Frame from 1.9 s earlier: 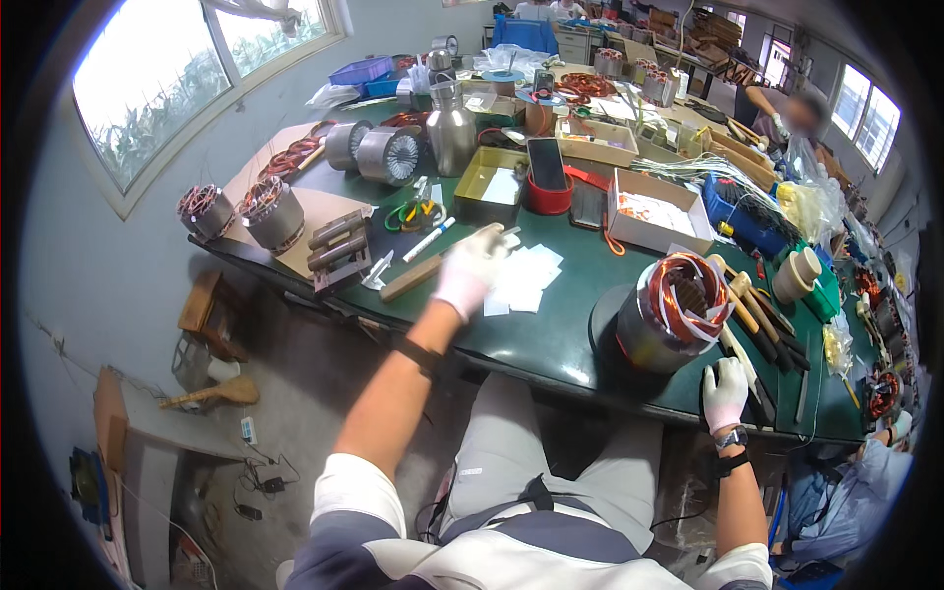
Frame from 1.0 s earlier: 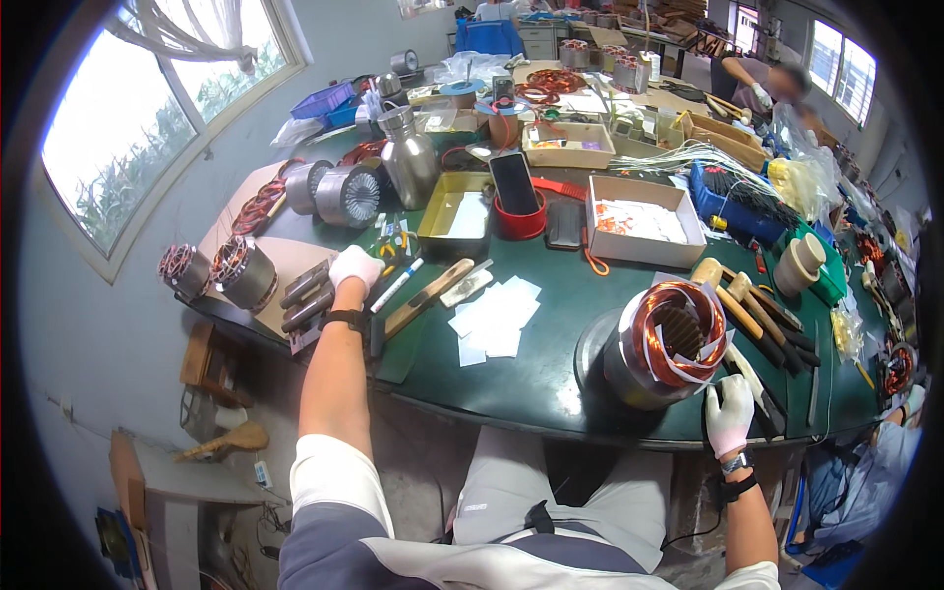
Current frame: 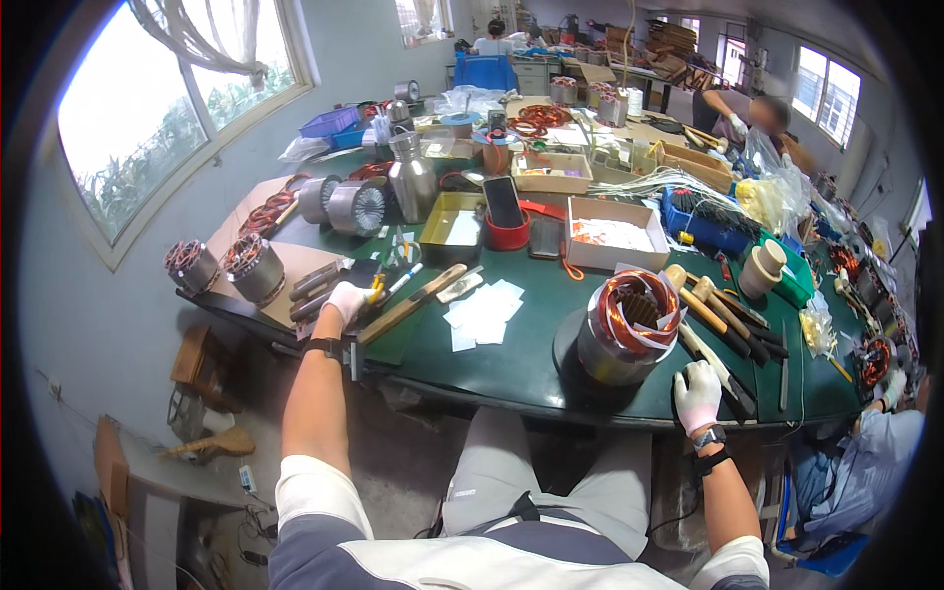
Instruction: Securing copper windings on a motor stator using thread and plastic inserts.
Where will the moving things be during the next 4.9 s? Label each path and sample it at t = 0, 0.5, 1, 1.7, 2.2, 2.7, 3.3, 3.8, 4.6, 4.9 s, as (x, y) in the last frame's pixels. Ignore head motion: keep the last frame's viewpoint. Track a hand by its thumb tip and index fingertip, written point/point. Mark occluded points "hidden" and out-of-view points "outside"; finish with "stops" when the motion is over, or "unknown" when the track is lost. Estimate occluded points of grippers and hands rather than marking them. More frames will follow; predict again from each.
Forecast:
scissors with yellow and green handles: (381, 276) (493, 272) (723, 372) (679, 385) (682, 329) (691, 343) (676, 296) (679, 310) (682, 341) (673, 319)
motor stator with copper windings and white insulation paper: (627, 324) (627, 324) (627, 324) (627, 324) (616, 334) (622, 342) (616, 336) (614, 335) (607, 332) (606, 331)
left hand: (378, 297)/(366, 303) (485, 332)/(478, 312) (629, 422)/(635, 389) (508, 375)/(514, 356) (668, 355)/(674, 320) (657, 351)/(663, 334) (649, 345)/(651, 344) (636, 353)/(646, 343) (643, 341)/(648, 328) (641, 337)/(650, 328)
right hand: (679, 376)/(687, 378) (645, 405)/(643, 390) (692, 387)/(719, 351) (674, 398)/(685, 366) (695, 353)/(685, 312) (700, 371)/(692, 331) (693, 294)/(673, 302) (698, 329)/(682, 312) (698, 377)/(682, 335) (694, 343)/(672, 309)

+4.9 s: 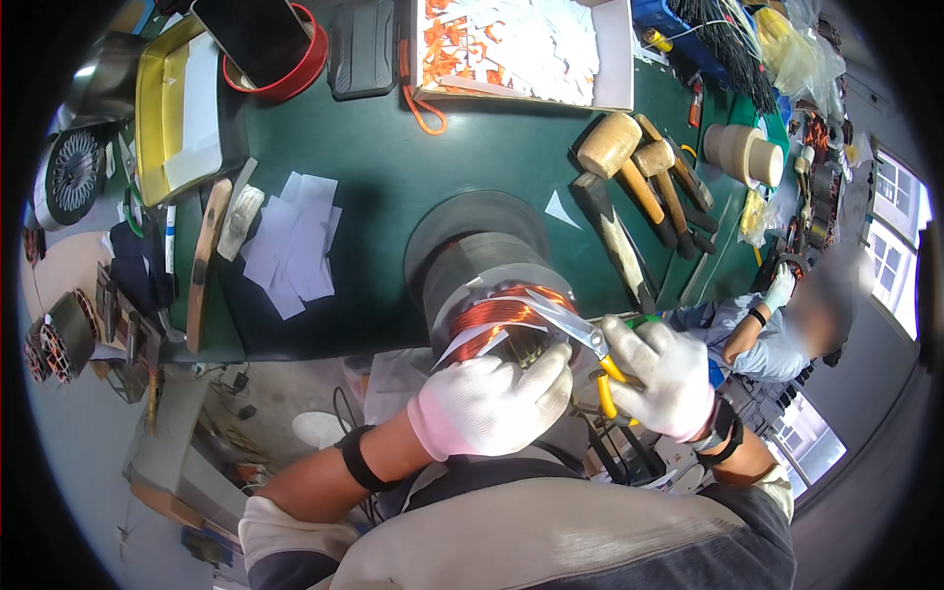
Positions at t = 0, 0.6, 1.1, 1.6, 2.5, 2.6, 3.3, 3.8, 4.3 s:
scissors with yellow and green handles: (596, 341) (603, 298) (592, 299) (588, 331) (585, 270) (591, 271) (593, 306) (592, 244) (622, 306)
motor stator with copper windings and white insulation paper: (496, 307) (497, 307) (494, 301) (484, 296) (492, 287) (493, 287) (493, 277) (504, 277) (512, 273)
left hand: (541, 392)/(557, 375) (523, 390)/(538, 381) (512, 390)/(530, 374) (536, 372)/(552, 345) (531, 381)/(544, 360) (528, 372)/(543, 358) (538, 356)/(552, 331) (545, 364)/(554, 347) (567, 357)/(577, 334)
right hand: (606, 381)/(603, 321) (622, 329)/(589, 288) (606, 335)/(581, 292) (596, 365)/(598, 312) (615, 296)/(581, 269) (615, 304)/(587, 268) (603, 345)/(603, 285) (625, 260)/(590, 237) (629, 340)/(633, 289)

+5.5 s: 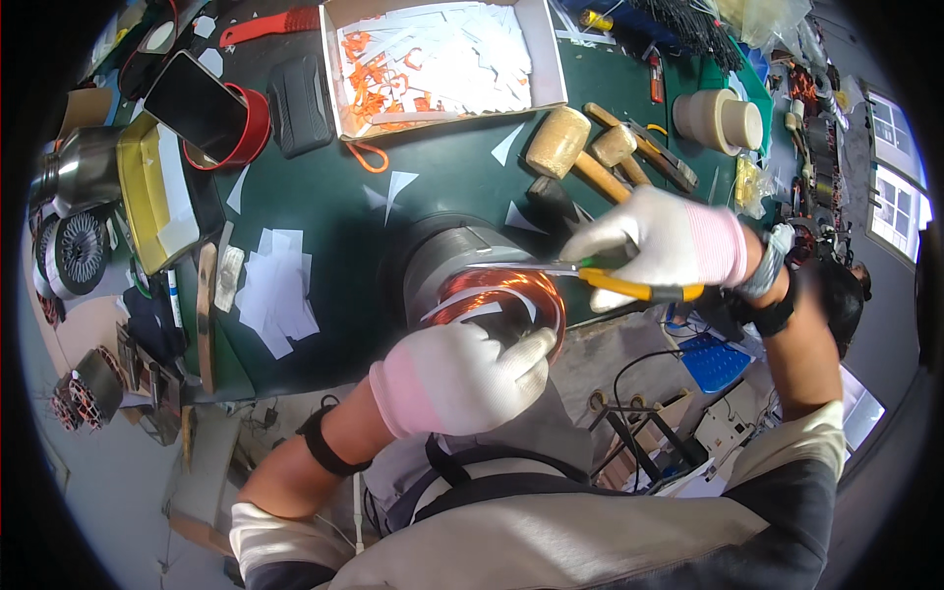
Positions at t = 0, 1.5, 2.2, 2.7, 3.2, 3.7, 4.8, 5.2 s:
scissors with yellow and green handles: (572, 270) (565, 288) (556, 416) (544, 411) (554, 399) (552, 385) (545, 422) (535, 410)
motor stator with copper windings and white insulation paper: (487, 292) (486, 310) (495, 333) (484, 326) (493, 333) (489, 326) stops
left hand: (515, 377)/(526, 365) (524, 387)/(536, 378) (443, 409)/(495, 372) (445, 401)/(474, 362) (442, 398)/(486, 359) (440, 407)/(478, 356) (453, 403)/(502, 358) (460, 400)/(506, 351)
right hand: (594, 301)/(567, 268) (588, 314)/(566, 285) (564, 433)/(567, 400) (556, 431)/(557, 400) (578, 408)/(566, 382) (581, 389)/(558, 367) (558, 446)/(563, 417) (550, 440)/(547, 405)

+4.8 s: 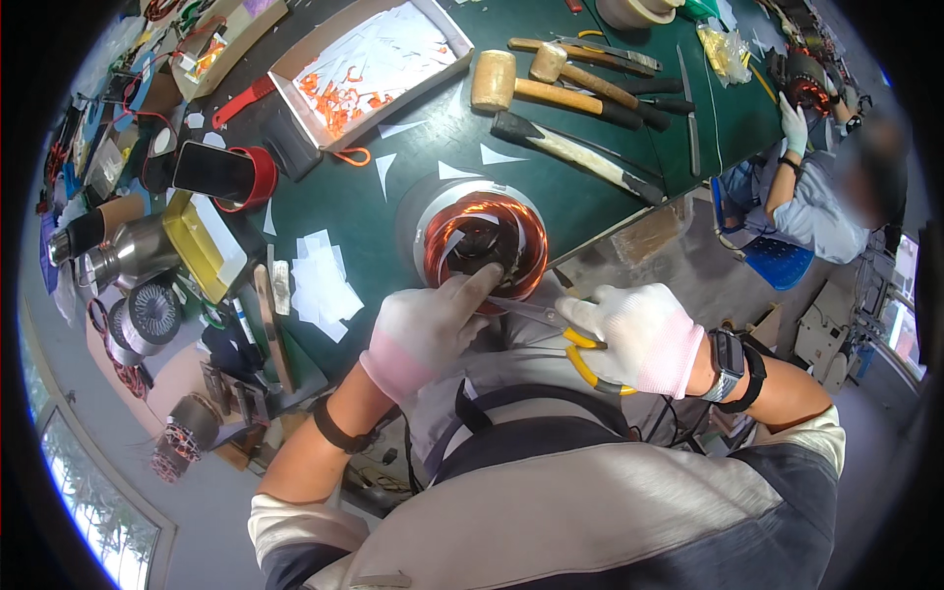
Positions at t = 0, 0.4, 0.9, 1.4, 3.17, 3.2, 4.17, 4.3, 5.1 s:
scissors with yellow and green handles: (558, 320) (549, 313) (615, 289) (591, 282) (586, 297) (583, 297) (571, 305) (569, 308) (573, 330)
motor stator with copper windings and white insulation paper: (481, 245) (482, 242) (483, 254) (478, 259) (465, 269) (464, 270) (463, 271) (462, 272) (469, 269)
left hand: (474, 327)/(494, 267) (479, 322)/(493, 260) (465, 331)/(490, 277) (474, 333)/(481, 295) (464, 345)/(470, 299) (464, 344)/(468, 300) (451, 342)/(455, 303) (451, 342)/(457, 301) (477, 340)/(475, 303)
right hand: (579, 343)/(575, 312) (570, 339)/(561, 307) (635, 306)/(614, 272) (628, 272)/(591, 261) (621, 294)/(587, 273) (618, 290)/(583, 273) (598, 313)/(565, 289) (595, 319)/(563, 294) (600, 350)/(571, 308)

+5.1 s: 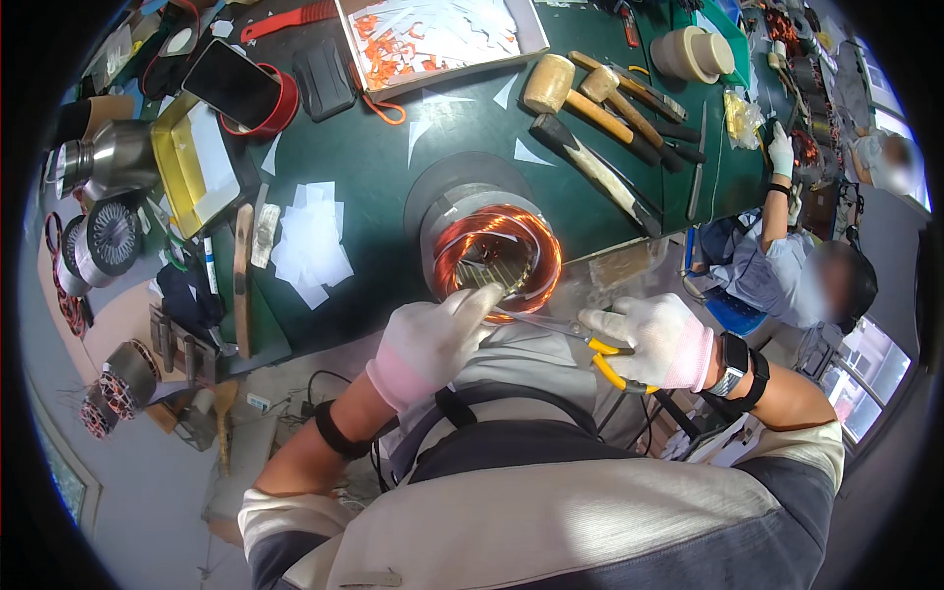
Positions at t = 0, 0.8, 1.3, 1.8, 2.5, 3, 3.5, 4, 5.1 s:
scissors with yellow and green handles: (581, 335) (570, 341) (586, 294) (571, 294) (553, 329) (587, 310) (592, 273) (581, 275) (549, 304)
motor stator with copper windings and white insulation paper: (491, 257) (489, 254) (477, 246) (474, 244) (477, 244) (476, 240) (483, 226) stops
left hand: (482, 330)/(492, 292) (471, 329)/(475, 277) (466, 324)/(471, 291) (453, 322)/(461, 292) (476, 325)/(477, 296) (452, 314)/(455, 279) (462, 305)/(469, 268) (455, 303)/(464, 269) (477, 310)/(475, 276)
right hand: (603, 357)/(583, 313) (591, 365)/(573, 322) (619, 297)/(594, 275) (609, 289)/(574, 275) (575, 358)/(569, 321) (607, 327)/(589, 287) (619, 284)/(600, 257) (615, 279)/(590, 255) (575, 328)/(575, 302)

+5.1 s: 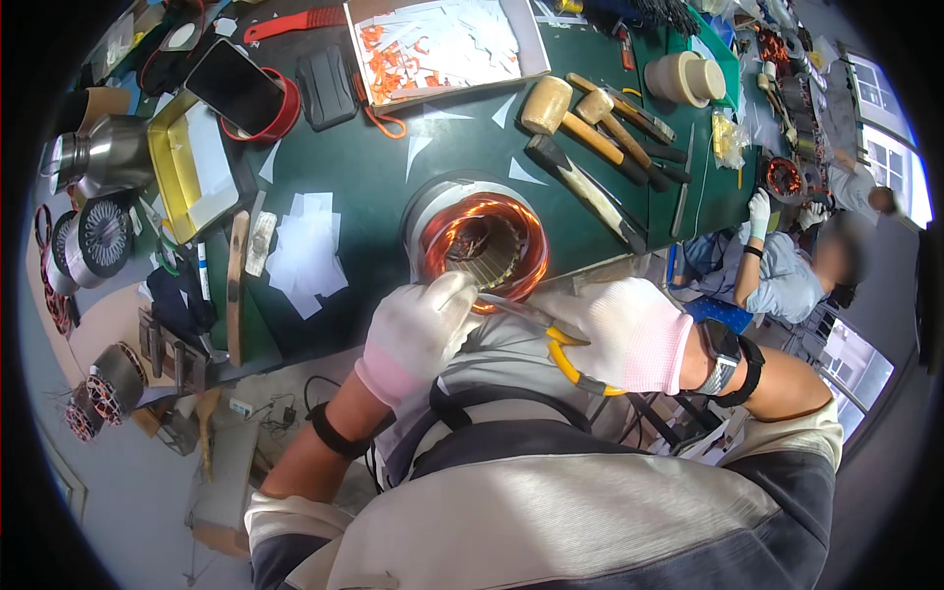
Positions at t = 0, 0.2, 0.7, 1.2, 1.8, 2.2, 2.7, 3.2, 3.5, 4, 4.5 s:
scissors with yellow and green handles: (543, 320) (544, 316) (606, 294) (595, 282) (594, 271) (591, 272) (575, 292) (562, 308) (564, 304) (566, 303) (579, 282)
left hand: (473, 324)/(472, 292) (466, 323)/(467, 290) (486, 325)/(492, 284) (479, 316)/(485, 285) (478, 314)/(484, 285) (470, 318)/(479, 288) (477, 316)/(486, 286) (482, 316)/(490, 287) (489, 314)/(497, 272) (486, 316)/(498, 251) (486, 319)/(491, 251)
right hand: (567, 344)/(567, 318) (568, 337)/(559, 309) (627, 305)/(615, 274) (627, 285)/(603, 263) (621, 269)/(597, 255) (623, 271)/(600, 253) (604, 300)/(585, 273) (585, 328)/(582, 303) (593, 329)/(587, 306) (596, 328)/(582, 304) (598, 310)/(594, 282)

